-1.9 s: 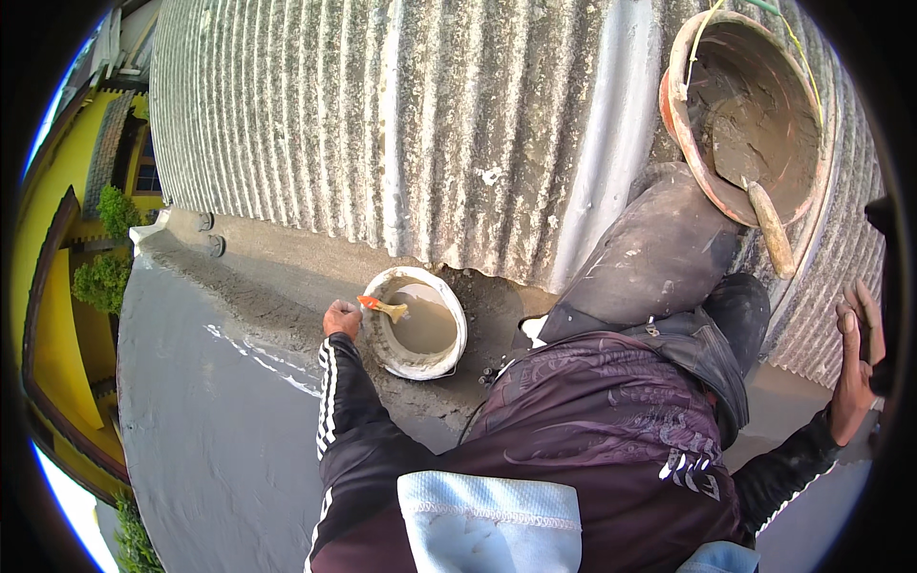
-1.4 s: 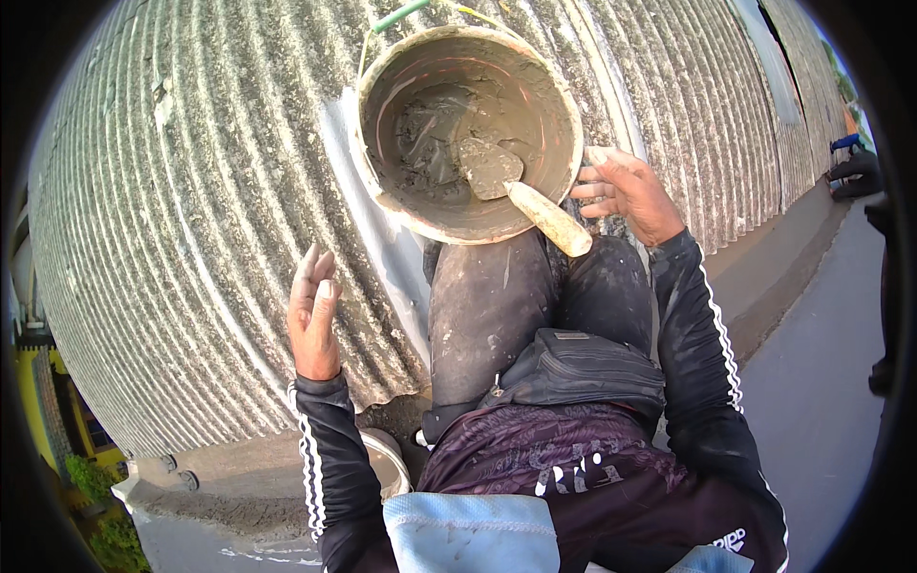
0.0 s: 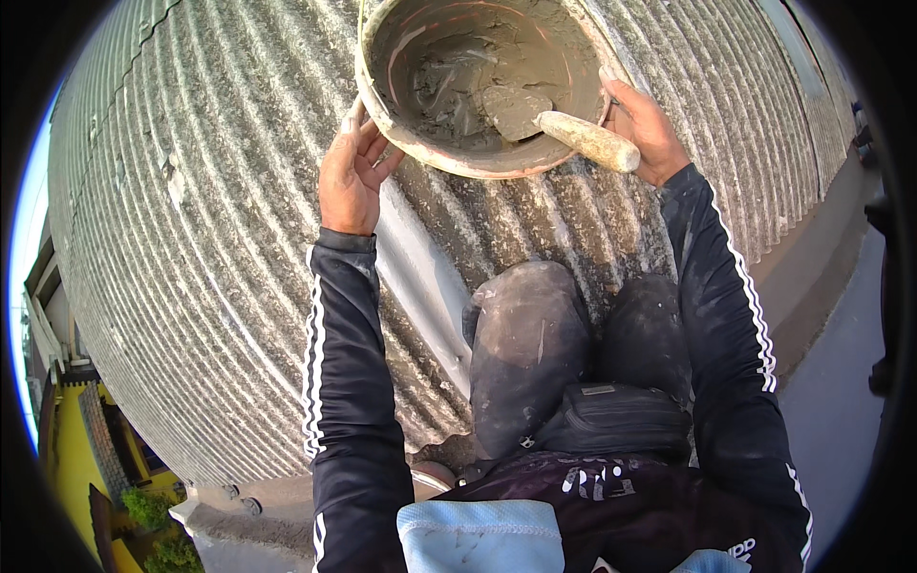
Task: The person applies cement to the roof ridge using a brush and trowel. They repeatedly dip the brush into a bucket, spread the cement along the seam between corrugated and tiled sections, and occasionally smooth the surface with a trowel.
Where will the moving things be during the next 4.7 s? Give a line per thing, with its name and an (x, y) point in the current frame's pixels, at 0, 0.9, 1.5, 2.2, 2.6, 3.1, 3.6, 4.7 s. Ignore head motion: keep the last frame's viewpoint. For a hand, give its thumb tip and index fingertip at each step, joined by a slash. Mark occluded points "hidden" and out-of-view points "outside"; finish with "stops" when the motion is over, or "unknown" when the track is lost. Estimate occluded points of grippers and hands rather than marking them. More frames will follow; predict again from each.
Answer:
orange bucket of cement: (484, 72) (506, 71) (546, 84) (717, 308) (689, 392) (667, 397) stops
wooden-handled trowel: (550, 125) (544, 142) (556, 173) (663, 407) (657, 434) (634, 431) (643, 436) (643, 436)
left hand: (359, 129)/(362, 100) (326, 170)/(276, 144) unknown
right hand: (615, 78)/(583, 71) (593, 110)/(559, 136) (575, 137)/(539, 162) (671, 429)/(657, 418) (644, 448)/(655, 437) (640, 444)/(630, 436) (649, 479)/(653, 478) unknown

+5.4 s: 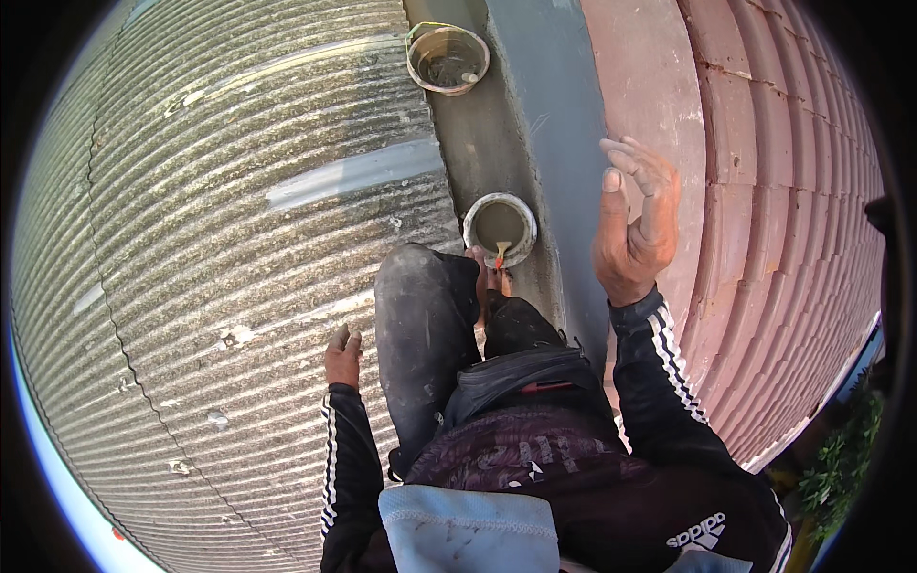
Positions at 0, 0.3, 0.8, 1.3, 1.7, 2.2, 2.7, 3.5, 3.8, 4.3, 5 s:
white bucket: (500, 229) (500, 229) (497, 230) (494, 231) (502, 260) (502, 354) (589, 528) (719, 382) (703, 341) stops
paintbrush with yellow and orange handle: (502, 252) (502, 252) (500, 250) (493, 251) (507, 285) (539, 367) (589, 522) (702, 416) (697, 408) (740, 384) (724, 333)
left hand: (355, 333)/(345, 326) (429, 277)/(423, 270) (446, 263)/(439, 259) (445, 288)/(428, 266) (499, 295)/(494, 267) (456, 380)/(426, 349) (495, 468)/(482, 440) (669, 329)/(627, 326) (658, 304)/(620, 312) (656, 304)/(621, 293) (500, 352)/(491, 329)
right hand: (603, 177)/(616, 156) (493, 258)/(501, 257) (511, 207)/(515, 192) (494, 252)/(503, 252) (505, 287)/(508, 284) (488, 396)/(493, 387) outside/(641, 560) (788, 361)/(798, 352) (728, 367)/(747, 361) (748, 402)/(759, 395) (739, 345)/(751, 337)

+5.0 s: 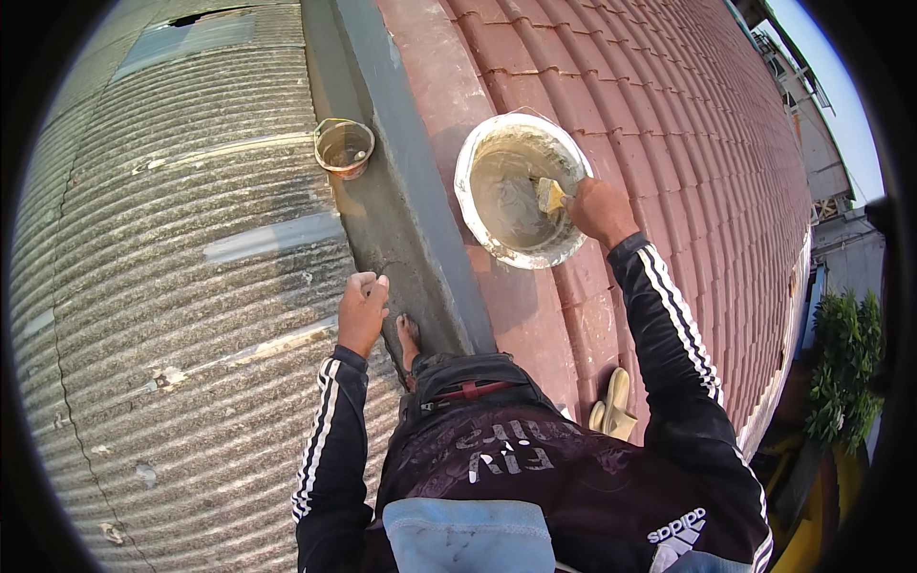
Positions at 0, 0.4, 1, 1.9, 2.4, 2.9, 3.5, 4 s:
paintbrush with yellow and orange handle: (553, 198) (557, 200) (592, 163) (589, 190) (371, 218) (386, 216) (382, 202) (387, 219)
left hand: (382, 281)/(375, 279) (338, 425)/(340, 428) (336, 405)/(339, 404) (350, 431)/(353, 430) (317, 366)/(306, 366) (278, 296)/(260, 283) (284, 292)/(263, 283) unknown
right hand: (571, 199)/(584, 197) (577, 199)/(591, 195) (605, 207)/(615, 207) (609, 209)/(620, 213) (400, 255)/(399, 236) (392, 224)/(394, 217) (386, 194)/(390, 193) (392, 209)/(394, 209)

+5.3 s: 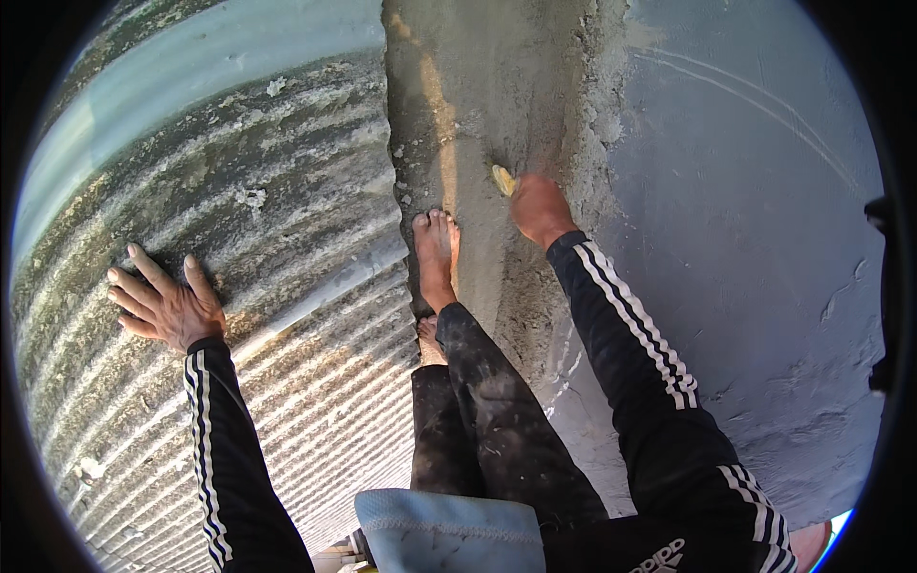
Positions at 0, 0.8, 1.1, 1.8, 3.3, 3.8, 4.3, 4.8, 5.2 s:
paintbrush with yellow and orange handle: (504, 180) (509, 215) (522, 154) (480, 97) (490, 282) (488, 310) (505, 284) (492, 251) (445, 91)
right hand: (520, 181)/(523, 178) (512, 233)/(516, 232) (528, 204)/(528, 197) (493, 132)/(496, 119) (499, 278)/(503, 268) (496, 312)/(500, 301) (506, 304)/(512, 286) (500, 298)/(500, 280) (457, 131)/(460, 108)

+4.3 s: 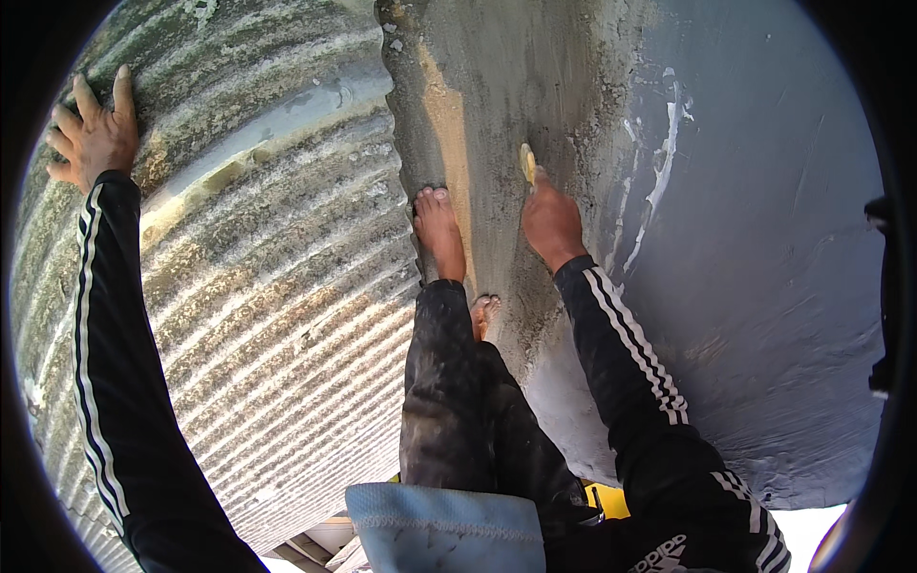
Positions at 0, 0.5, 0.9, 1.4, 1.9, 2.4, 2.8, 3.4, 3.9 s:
paintbrush with yellow and orange handle: (529, 163) (509, 120) outside (408, 18) outside (418, 72) outside outside outside
right hand: (531, 188)/(537, 169) (522, 178)/(521, 158) outside (429, 43)/(427, 40) outside (448, 43)/(440, 45) outside outside outside

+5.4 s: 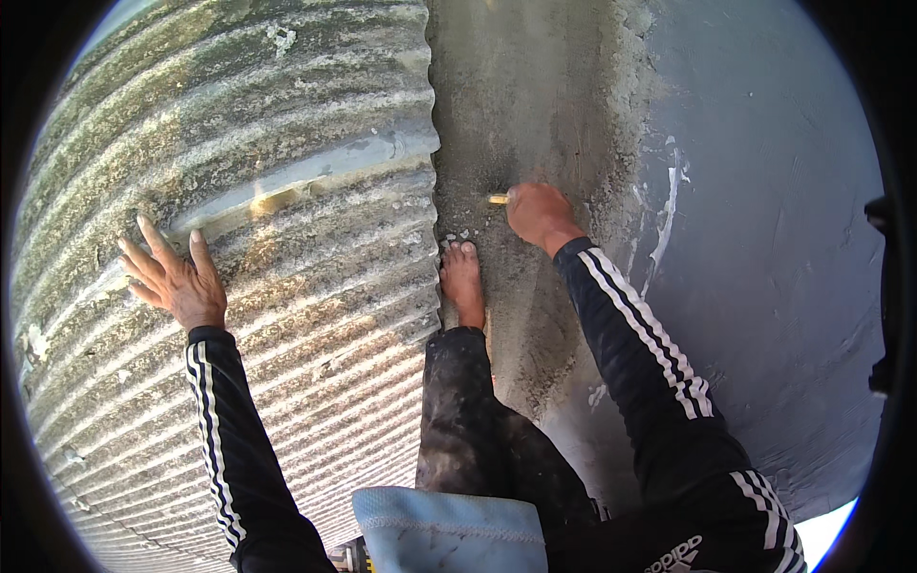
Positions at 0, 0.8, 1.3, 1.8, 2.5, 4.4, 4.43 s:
paintbrush with yellow and orange handle: (497, 199) (531, 164) (529, 274) (448, 62) (456, 204) (460, 283) (459, 303)
left hand: (198, 229)/(146, 214) (215, 272)/(163, 275) (216, 271)/(163, 272) (213, 273)/(162, 274) (208, 267)/(157, 271) (215, 256)/(153, 264) (215, 255)/(152, 264)
right hand: (516, 190)/(520, 187) (539, 190)/(543, 187) (535, 279)/(540, 277) (465, 86)/(467, 73) (475, 201)/(471, 194) (469, 301)/(471, 283) (467, 324)/(469, 308)

